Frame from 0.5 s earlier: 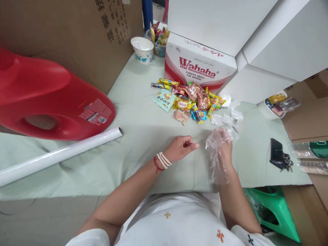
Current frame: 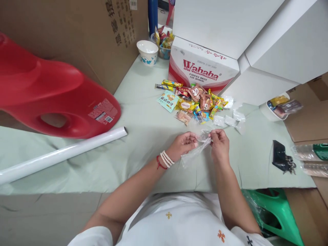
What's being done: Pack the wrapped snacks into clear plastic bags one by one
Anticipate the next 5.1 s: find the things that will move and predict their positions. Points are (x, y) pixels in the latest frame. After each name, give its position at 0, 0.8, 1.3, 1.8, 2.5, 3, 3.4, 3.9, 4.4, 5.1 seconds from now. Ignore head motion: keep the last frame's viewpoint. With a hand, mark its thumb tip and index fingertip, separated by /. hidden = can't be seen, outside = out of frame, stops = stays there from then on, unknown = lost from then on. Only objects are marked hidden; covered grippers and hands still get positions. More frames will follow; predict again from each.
clear plastic wrap: (199, 143) (195, 150) (188, 151) (193, 140) (203, 137) (197, 148) (198, 149) (195, 145) (192, 137) (194, 143)
left hand: (201, 143)/(198, 140) (193, 131)/(189, 139) (190, 129)/(185, 137) (184, 131)/(181, 127) (187, 123)/(178, 127) (184, 126)/(177, 130) (177, 123)/(171, 127) (180, 135)/(174, 139) (169, 126)/(165, 133) (192, 140)/(190, 146)
right hand: (212, 130)/(213, 134) (215, 134)/(216, 136) (204, 138)/(205, 140) (206, 137)/(205, 140) (227, 138)/(224, 139) (208, 140)/(205, 141) (209, 140)/(207, 143) (213, 138)/(212, 142) (212, 136)/(215, 138) (207, 144)/(208, 144)

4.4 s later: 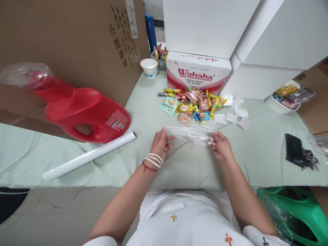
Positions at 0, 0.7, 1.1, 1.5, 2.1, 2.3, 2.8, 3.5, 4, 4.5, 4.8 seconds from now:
clear plastic wrap: (191, 135) (193, 141) (195, 147) (190, 150) (195, 156) (195, 157) (197, 156) (196, 159) (196, 159) (196, 159) (191, 159)
brown snack packet: (204, 103) (204, 103) (204, 103) (204, 103) (204, 103) (204, 103) (204, 103) (205, 101) (189, 151) (188, 152) (191, 150)
left hand: (168, 127)/(166, 134) (191, 138)/(190, 144) (184, 148)/(179, 157) (168, 156)/(162, 160) (178, 174)/(181, 146) (176, 180)/(180, 148) (173, 180)/(179, 148) (176, 178)/(177, 143) (175, 177)/(179, 144) (174, 177)/(178, 143) (163, 170)/(175, 155)
right hand: (210, 133)/(214, 135) (204, 141)/(207, 141) (211, 142)/(213, 143) (213, 147)/(214, 146) (218, 148)/(217, 142) (215, 161)/(213, 154) (209, 136)/(212, 136) (206, 104)/(209, 102) (194, 142)/(191, 139) (194, 155)/(187, 145) (211, 180)/(204, 166)

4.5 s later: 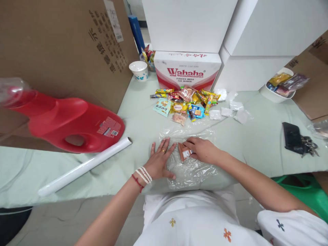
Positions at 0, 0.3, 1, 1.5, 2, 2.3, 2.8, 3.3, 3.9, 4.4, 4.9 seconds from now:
clear plastic wrap: (194, 160) (190, 158) (186, 142) (187, 140) (184, 148) stops
left hand: (174, 178)/(175, 143) (162, 172)/(173, 156) (163, 150)/(160, 152) (172, 152)/(184, 145) (162, 150)/(168, 148) (175, 147)/(181, 139) (175, 148)/(176, 144) (172, 146)/(169, 139) (173, 144)/(172, 140) (163, 167)/(162, 171) (172, 150)/(176, 152)
right hand: (192, 154)/(184, 144) (210, 177)/(203, 164) (202, 134)/(203, 136) (187, 127)/(187, 128) (194, 155)/(183, 155) (193, 154)/(181, 154) (195, 154)/(181, 157) (193, 154)/(182, 156) stops

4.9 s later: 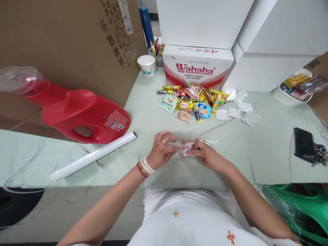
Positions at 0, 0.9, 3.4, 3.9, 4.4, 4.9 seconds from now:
clear plastic wrap: (189, 147) (195, 145) (258, 97) stops
brown snack packet: (189, 148) (189, 147) (258, 96) stops
clear plastic wrap: (251, 119) (251, 119) (251, 116) (211, 140) (201, 142) (199, 146)
left hand: (176, 148)/(180, 150) (184, 149)/(187, 150) (161, 165)/(162, 163) (213, 145)/(211, 144) (199, 144)/(199, 146) (186, 137)/(186, 142)
right hand: (195, 153)/(185, 155) (191, 157)/(185, 156) (255, 115)/(254, 119) (220, 138)/(221, 141) (203, 142)/(203, 144) (214, 137)/(207, 140)

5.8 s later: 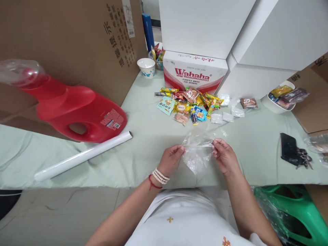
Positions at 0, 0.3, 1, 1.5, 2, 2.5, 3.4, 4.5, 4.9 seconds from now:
clear plastic wrap: (199, 149) (192, 147) (197, 149) (194, 153) (194, 153) (194, 153) (187, 148) (182, 144) (183, 150)
yellow snack packet: (182, 108) (182, 108) (182, 108) (182, 108) (188, 107) (187, 145) (188, 150) (185, 149) (185, 150)
left hand: (186, 147)/(185, 153) (170, 142)/(168, 147) (180, 152)/(185, 142) (182, 157)/(183, 142) (184, 159)/(176, 137) (178, 154)/(176, 139) (159, 166)/(163, 168) (185, 152)/(189, 149) (152, 140)/(155, 136)
right hand: (212, 141)/(214, 143) (214, 143)/(217, 145) (210, 145)/(215, 136) (216, 120)/(215, 122) (195, 115)/(195, 115) (193, 151)/(190, 141) (211, 170)/(207, 170) (192, 148)/(188, 150) (192, 156)/(180, 155)

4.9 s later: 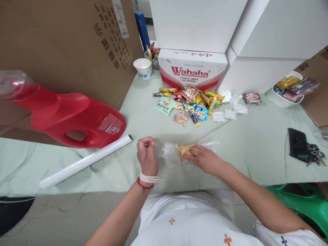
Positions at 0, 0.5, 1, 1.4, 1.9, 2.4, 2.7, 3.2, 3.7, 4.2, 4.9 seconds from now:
clear plastic wrap: (183, 152) (187, 148) (192, 148) (182, 147) (265, 118) (255, 104) stops
yellow snack packet: (187, 152) (185, 148) (190, 148) (182, 149) (265, 118) (255, 104) stops
clear plastic wrap: (240, 107) (240, 107) (240, 107) (240, 107) (240, 107) (240, 107) (240, 104) (197, 138) (191, 134) (193, 140) (191, 138)
left hand: (151, 143)/(155, 139) (179, 148)/(179, 154) (188, 145)/(180, 140) (184, 143)/(180, 148) (169, 157)/(167, 158) (166, 162)/(164, 163) (165, 163)/(163, 164) (196, 136)/(193, 138) (181, 131)/(179, 133) (177, 126)/(175, 128) (177, 130)/(176, 132)
right hand: (194, 158)/(182, 157) (194, 161)/(185, 158) (206, 145)/(205, 143) (185, 156)/(181, 145) (265, 118)/(265, 118) (260, 101)/(260, 98) (243, 109)/(240, 108) (205, 141)/(201, 140) (220, 139)/(221, 138) (202, 144)/(202, 143) (191, 127)/(190, 128)

